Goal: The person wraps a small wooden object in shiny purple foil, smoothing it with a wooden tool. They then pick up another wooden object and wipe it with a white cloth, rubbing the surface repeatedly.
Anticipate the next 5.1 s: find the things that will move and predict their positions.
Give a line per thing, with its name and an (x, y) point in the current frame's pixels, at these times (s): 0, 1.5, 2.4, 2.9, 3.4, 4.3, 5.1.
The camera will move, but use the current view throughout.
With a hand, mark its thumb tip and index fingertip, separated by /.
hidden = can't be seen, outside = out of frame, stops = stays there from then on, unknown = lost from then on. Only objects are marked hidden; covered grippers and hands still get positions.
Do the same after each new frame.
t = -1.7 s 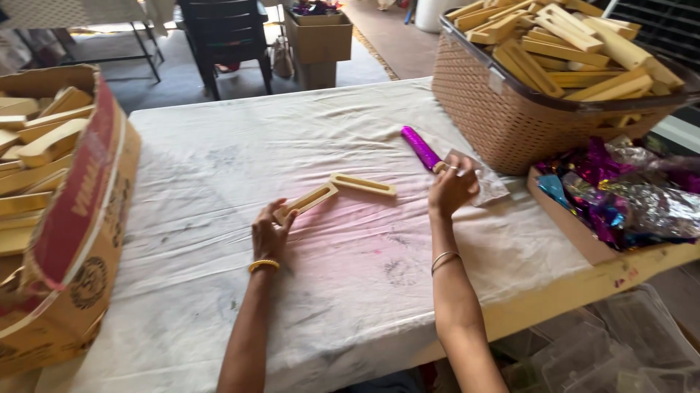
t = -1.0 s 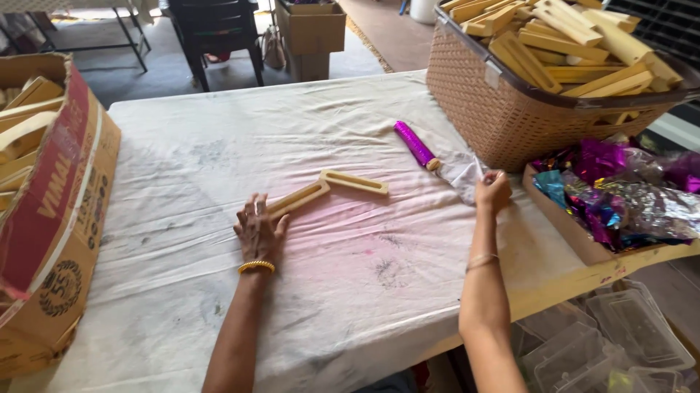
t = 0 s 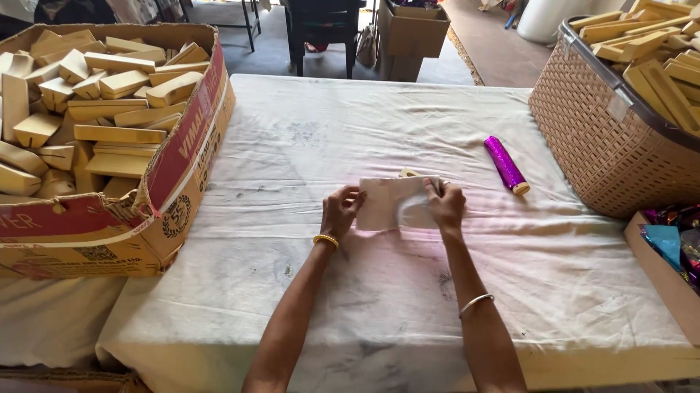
slotted wooden block: (384, 185) (384, 185) (377, 190) (385, 191) (376, 194) (379, 201) (379, 204)
small white cloth: (398, 203) (366, 202) (430, 191) (364, 202) (385, 194) (398, 201) (397, 210)
left hand: (365, 195)/(363, 190) (359, 185)/(356, 179) (360, 204)/(356, 183) (344, 187)/(351, 191) (331, 187)/(350, 195) (357, 191)/(358, 194) (368, 212)/(364, 201)
right hand: (427, 178)/(427, 188) (427, 179)/(422, 182) (436, 183)/(439, 183) (362, 219)/(363, 203) (367, 211)/(371, 204) (395, 199)/(393, 188) (395, 202)/(400, 203)

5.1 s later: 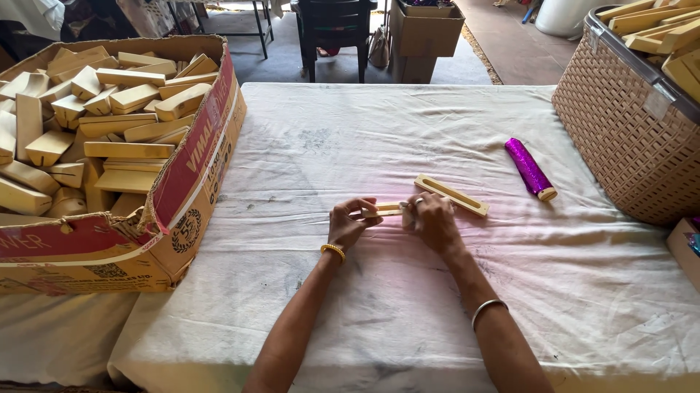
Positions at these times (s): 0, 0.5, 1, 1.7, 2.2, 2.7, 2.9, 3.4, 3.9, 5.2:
slotted wooden block: (388, 210) (397, 201) (395, 203) (394, 206) (397, 205) (397, 203) (404, 202) (401, 202) (388, 203) (393, 205)
small white cloth: (409, 214) (426, 203) (421, 204) (416, 206) (420, 205) (422, 203) (417, 211) (392, 215) (407, 185) (441, 189)
left hand: (380, 216)/(376, 206) (383, 216)/(368, 191) (380, 219)/(375, 197) (383, 222)/(376, 198) (385, 222)/(379, 198) (383, 221)/(377, 198) (381, 222)/(378, 197) (381, 222)/(376, 197) (376, 215)/(367, 195) (374, 207)/(369, 193)
right hand: (408, 206)/(413, 207) (420, 203)/(428, 201) (418, 203)/(419, 199) (406, 205)/(412, 199) (410, 203)/(417, 201) (412, 201)/(418, 196) (382, 214)/(388, 209) (386, 211)/(392, 212) (393, 210)/(392, 197) (445, 191)/(459, 182)

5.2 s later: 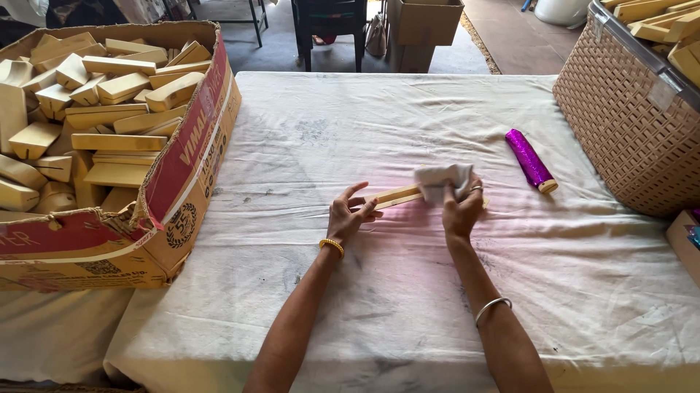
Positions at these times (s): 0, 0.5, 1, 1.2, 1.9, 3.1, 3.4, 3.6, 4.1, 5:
small white cloth: (442, 181) (412, 195) (400, 191) (429, 185) (396, 203) (395, 202) (409, 197) (415, 197) (425, 182) (405, 194)
left hand: (375, 199)/(369, 184) (385, 211)/(374, 190) (373, 201)/(368, 182) (369, 198)/(365, 180) (381, 211)/(377, 188) (384, 220)/(383, 196) (383, 214)/(380, 191) (383, 217)/(380, 193) (381, 207)/(377, 197) (371, 198)/(374, 193)
right hand: (446, 184)/(460, 174) (388, 210)/(384, 188) (388, 202)/(379, 190) (415, 199)/(414, 187) (391, 208)/(392, 199) (390, 215)/(392, 203) (405, 207)/(407, 198) (412, 205)/(412, 195) (440, 184)/(434, 183) (401, 208)/(402, 180)

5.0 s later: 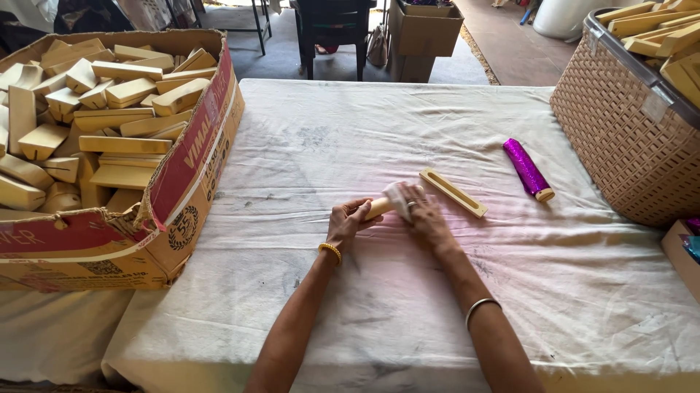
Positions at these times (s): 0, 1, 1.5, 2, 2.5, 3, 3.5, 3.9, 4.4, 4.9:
slotted wooden block: (386, 203) (399, 205) (377, 200) (370, 202) (365, 201) (390, 214) (371, 209) (390, 213) (392, 217) (393, 211)
small white cloth: (401, 200) (383, 202) (389, 202) (376, 205) (379, 206) (379, 208) (390, 219) (416, 209) (424, 196) (423, 202)
left hand: (369, 203)/(372, 198) (366, 198)/(371, 190) (345, 189)/(353, 182) (332, 190)/(342, 184) (332, 185)/(340, 178) (369, 196)/(377, 190) (340, 183)/(350, 179) (371, 215)/(356, 203) (375, 202)/(375, 217) (383, 206)/(373, 209)
right hand: (397, 213)/(399, 185) (377, 216)/(377, 192) (389, 210)/(394, 189) (383, 214)/(376, 194) (383, 219)/(381, 191) (382, 221)/(384, 193) (381, 230)/(393, 218) (426, 191)/(416, 207) (433, 194)/(428, 201) (439, 188)/(427, 206)

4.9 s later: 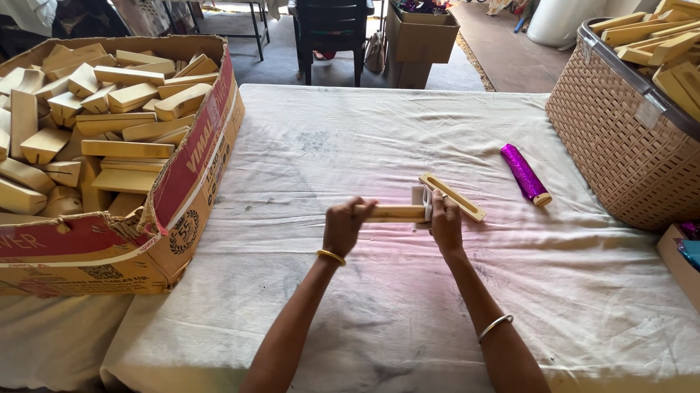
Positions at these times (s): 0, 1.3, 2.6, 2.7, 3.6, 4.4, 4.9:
small white cloth: (421, 205) (419, 208) (391, 220) (384, 222) (383, 217) (400, 212) (415, 204)
left hand: (381, 209)/(372, 212) (390, 224)/(381, 200) (385, 232)/(379, 209) (384, 233)/(381, 218) (383, 236)/(380, 214) stops
right hand: (436, 191)/(425, 209) (435, 194)/(428, 210) (388, 217)/(388, 214) (382, 223)/(382, 220) (384, 226)/(387, 219) (406, 208)/(406, 208) (421, 205)/(422, 203)

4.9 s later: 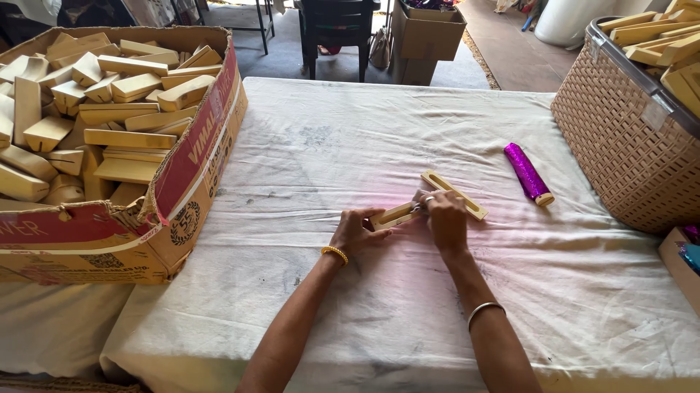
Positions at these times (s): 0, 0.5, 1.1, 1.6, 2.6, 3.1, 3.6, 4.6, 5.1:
slotted wooden block: (398, 215) (399, 208) (403, 200) (403, 202) (397, 202) (404, 197) (399, 196) (396, 205) (410, 202)
small white cloth: (420, 201) (420, 197) (389, 199) (395, 201) (411, 196) (374, 198) (394, 198) (379, 201) (380, 196)
left hand: (389, 232)/(383, 207) (389, 228)/(383, 205) (391, 219)/(381, 195) (390, 222)/(384, 195) (388, 219)/(377, 193) (383, 211)/(377, 185) (365, 193)/(370, 181) (368, 189)/(373, 200) (369, 187)/(377, 199)
right hand: (426, 202)/(427, 201) (424, 200)/(426, 197) (399, 206)/(394, 198) (398, 208)/(398, 201) (417, 197)/(411, 186) (383, 207)/(380, 193) (392, 210)/(388, 194) (392, 211)/(379, 187) (382, 216)/(374, 187)

